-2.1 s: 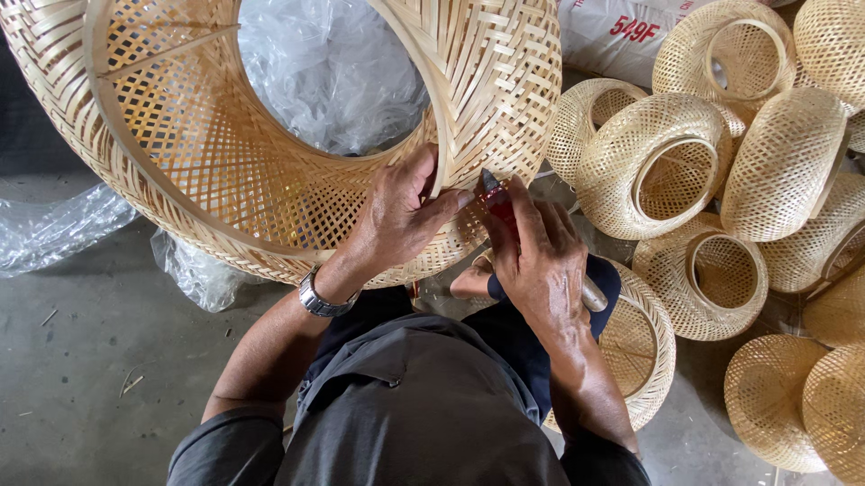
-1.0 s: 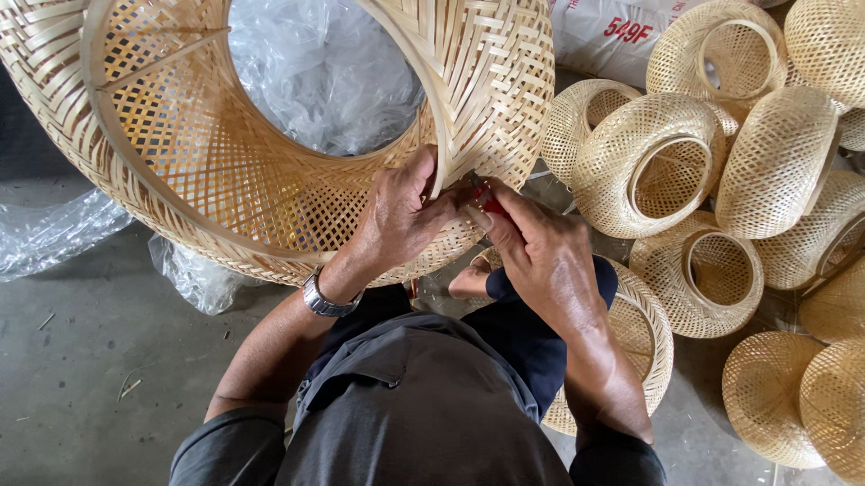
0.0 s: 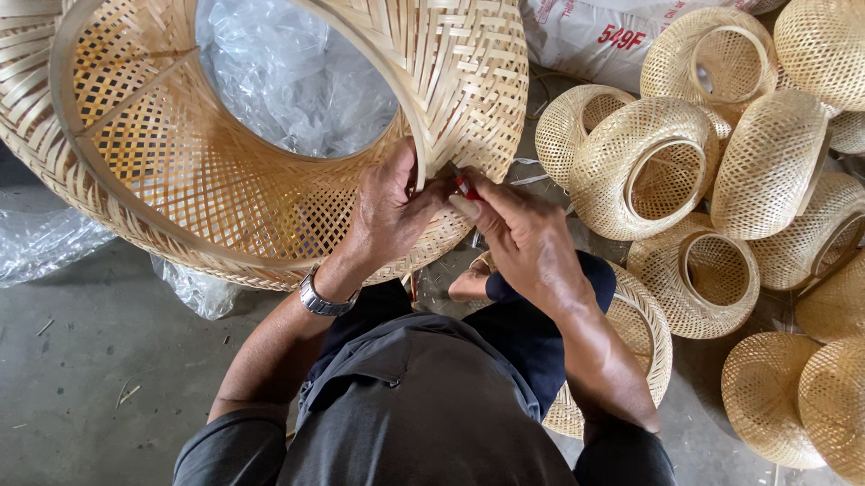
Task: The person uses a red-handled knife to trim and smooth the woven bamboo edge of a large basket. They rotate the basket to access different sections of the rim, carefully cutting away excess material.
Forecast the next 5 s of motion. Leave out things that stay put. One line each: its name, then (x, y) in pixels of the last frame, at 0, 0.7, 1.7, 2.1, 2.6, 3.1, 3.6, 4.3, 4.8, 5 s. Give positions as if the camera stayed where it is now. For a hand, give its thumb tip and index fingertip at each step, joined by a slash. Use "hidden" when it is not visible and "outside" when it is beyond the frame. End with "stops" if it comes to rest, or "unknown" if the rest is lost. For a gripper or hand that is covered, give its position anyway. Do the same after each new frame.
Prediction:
large woven bamboo basket: (257, 119) (247, 115) (276, 111) (266, 108) (266, 110) (257, 116) (258, 116) (277, 120) (290, 120) (290, 123)
red-handled knife: (468, 189) (524, 196) (525, 206) (524, 207) (486, 236) (462, 227) (529, 207) (514, 216) (504, 219) (498, 215)
left hand: (447, 183)/(443, 143) (427, 164)/(425, 152) (432, 153)/(425, 143) (430, 162)/(423, 143) (436, 167)/(429, 142) (432, 164)/(428, 135) (402, 172)/(411, 149) (419, 156)/(417, 146) (439, 179)/(436, 141) (441, 182)/(439, 148)
right hand: (471, 207)/(463, 179) (490, 187)/(517, 147) (474, 210)/(533, 134) (480, 202)/(528, 143) (457, 217)/(475, 172) (436, 225)/(472, 165) (500, 187)/(532, 142) (475, 203)/(515, 156) (487, 192)/(475, 165) (496, 189)/(466, 162)

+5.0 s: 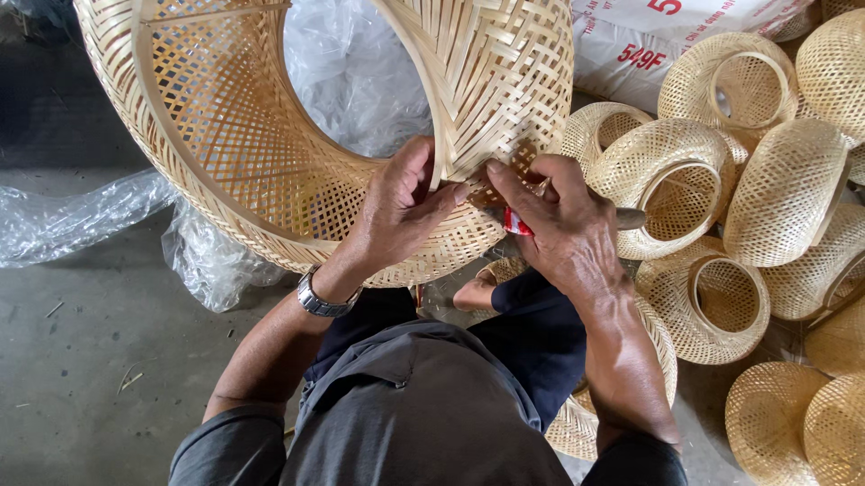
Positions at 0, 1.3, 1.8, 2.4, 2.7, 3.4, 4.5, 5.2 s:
large woven bamboo basket: (324, 121) (322, 120) (315, 118) (315, 120) (318, 119) (318, 112) (305, 99) (329, 98)
red-handled knife: (519, 223) (526, 209) (512, 211) (534, 215) (521, 208) (596, 223) (544, 205) (549, 222)
left hand: (466, 187)/(466, 153) (459, 189)/(458, 158) (459, 191)/(466, 152) (454, 191)/(462, 151) (455, 193)/(464, 154) (458, 195)/(463, 158) (451, 189)/(441, 188) (456, 120)/(449, 64)
right hand: (518, 197)/(491, 169) (475, 212)/(483, 171) (487, 221)/(509, 162) (502, 207)/(473, 160) (498, 218)/(459, 178) (619, 124)/(602, 132) (505, 211)/(551, 134) (507, 212)/(559, 161)

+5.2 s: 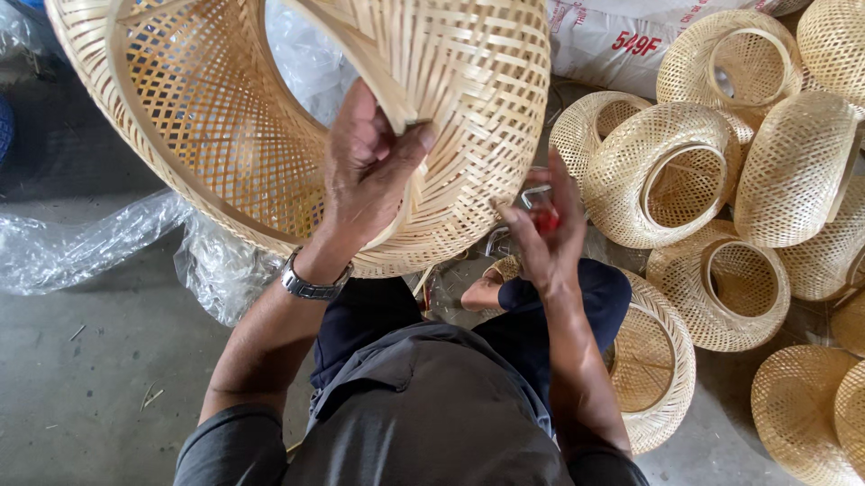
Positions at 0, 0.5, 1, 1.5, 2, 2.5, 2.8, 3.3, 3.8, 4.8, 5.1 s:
large woven bamboo basket: (304, 115) (278, 110) (275, 111) (272, 106) (278, 96) (302, 97) (269, 74) (271, 97) (267, 97) (279, 92) (243, 64)
red-handled knife: (542, 220) (492, 249) (482, 251) (519, 239) (542, 166) (550, 192) (526, 206) (521, 198) (506, 226) (547, 194) (536, 195)
left hand: (431, 125)/(417, 72) (413, 115)/(387, 69) (407, 121)/(379, 76) (403, 117)/(377, 69) (424, 137)/(412, 90) (300, 67)/outside (379, 6)/outside (374, 71)/(352, 21) (401, 90)/(351, 32) (433, 104)/(387, 37) (437, 119)/(404, 58)
right hand: (499, 212)/(548, 158) (453, 266)/(471, 171) (445, 275)/(458, 174) (487, 219)/(500, 196) (503, 168)/(524, 100) (512, 197)/(539, 139) (491, 196)/(514, 149) (485, 193)/(524, 132) (464, 220)/(497, 156) (501, 175)/(546, 125) (494, 178)/(534, 124)

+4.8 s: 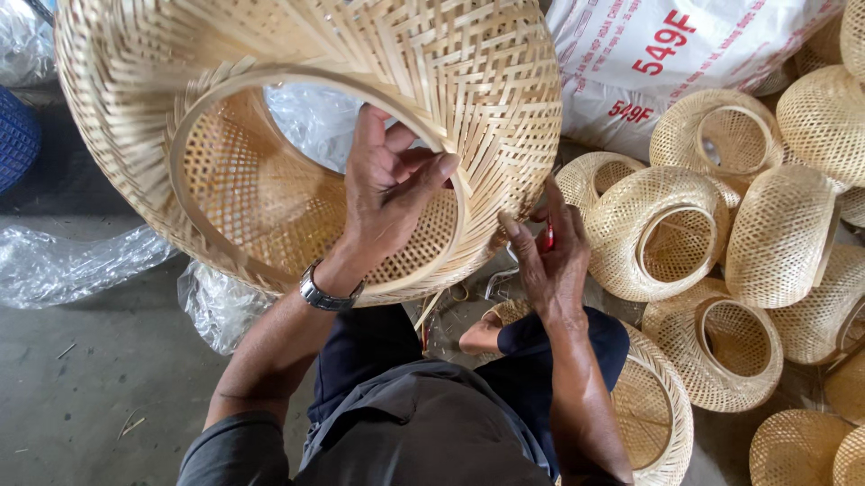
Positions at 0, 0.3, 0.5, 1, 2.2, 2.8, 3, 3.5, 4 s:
large woven bamboo basket: (311, 135) (282, 110) (290, 114) (311, 106) (397, 89) (399, 87) (402, 87) (404, 86) (550, 95)
red-handled knife: (547, 239) (537, 239) (514, 244) (501, 234) (519, 259) (521, 261) (523, 259) (520, 320) (493, 304)
left hand: (450, 154)/(414, 97) (450, 167)/(425, 113) (453, 182)/(429, 119) (474, 196)/(465, 141) (506, 219)/(503, 158) (508, 218)/(507, 164) (515, 220)/(509, 167) (517, 202)/(515, 153) (548, 184)/(567, 96)
right hand: (505, 219)/(547, 177) (499, 221)/(536, 176) (476, 226)/(510, 173) (494, 224)/(506, 174) (510, 249)/(541, 203) (511, 250)/(543, 206) (511, 249)/(546, 206) (525, 276)/(508, 274) (499, 267)/(473, 264)

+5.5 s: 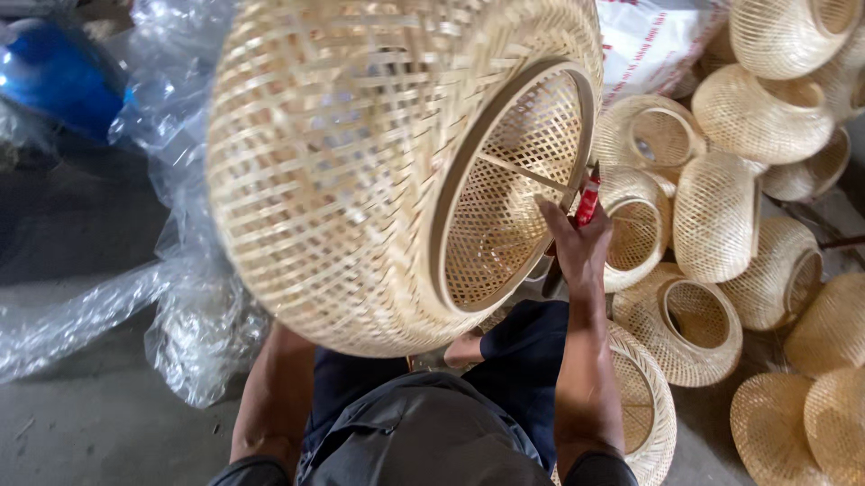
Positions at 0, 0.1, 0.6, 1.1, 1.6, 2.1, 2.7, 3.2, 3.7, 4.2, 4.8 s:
large woven bamboo basket: (406, 162) (405, 160) (410, 174) (416, 183) (394, 199) (371, 207) (326, 191) (273, 197) (274, 192) (267, 200) (270, 207)
red-handled knife: (585, 208) (574, 203) (554, 181) (551, 166) (528, 171) (493, 200) (547, 247) (493, 254) (471, 232) (491, 201) (518, 227)
left hand: (307, 211)/(334, 196) (305, 208)/(332, 193) (300, 239)/(321, 223) (303, 243)/(325, 231) (250, 258)/(261, 244) (402, 232)/(411, 200) (371, 107)/(378, 101) (367, 175)/(374, 132) (363, 179)/(291, 99) (387, 176)/(281, 134) (409, 212)/(399, 203)
right hand: (543, 200)/(561, 195) (540, 200)/(548, 199) (525, 192)/(536, 192) (527, 183)/(537, 192) (517, 186)/(522, 187) (504, 198)/(506, 166) (525, 235)/(519, 227) (462, 264)/(469, 244) (437, 235)/(451, 205) (467, 200)/(470, 170) (519, 218)/(502, 217)

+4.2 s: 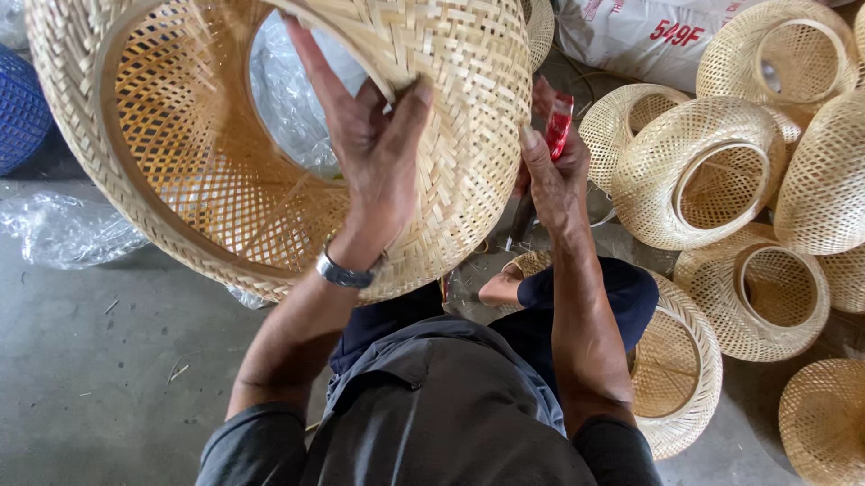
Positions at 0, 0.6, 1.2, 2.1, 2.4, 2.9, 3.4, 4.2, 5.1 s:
large woven bamboo basket: (284, 121) (279, 134) (308, 132) (312, 119) (316, 119) (309, 126) stops
red-handled knife: (556, 132) (586, 169) (550, 210) (531, 200) (531, 195) (527, 192) (523, 204) stops
left hand: (425, 96)/(294, 34) (448, 147)/(437, 134) (482, 152)/(470, 131) (487, 170)/(473, 147) (489, 168)/(477, 139) (484, 165)/(472, 134) (470, 168)/(455, 141) (474, 179)/(461, 147) (476, 185)/(462, 160)
right hand: (525, 130)/(534, 89) (590, 158)/(567, 153) (546, 206)/(548, 189) (526, 199)/(542, 189) (528, 202)/(543, 179) (524, 203)/(536, 175) (520, 205)/(537, 195) (516, 208)/(533, 201) (514, 211)/(532, 204)

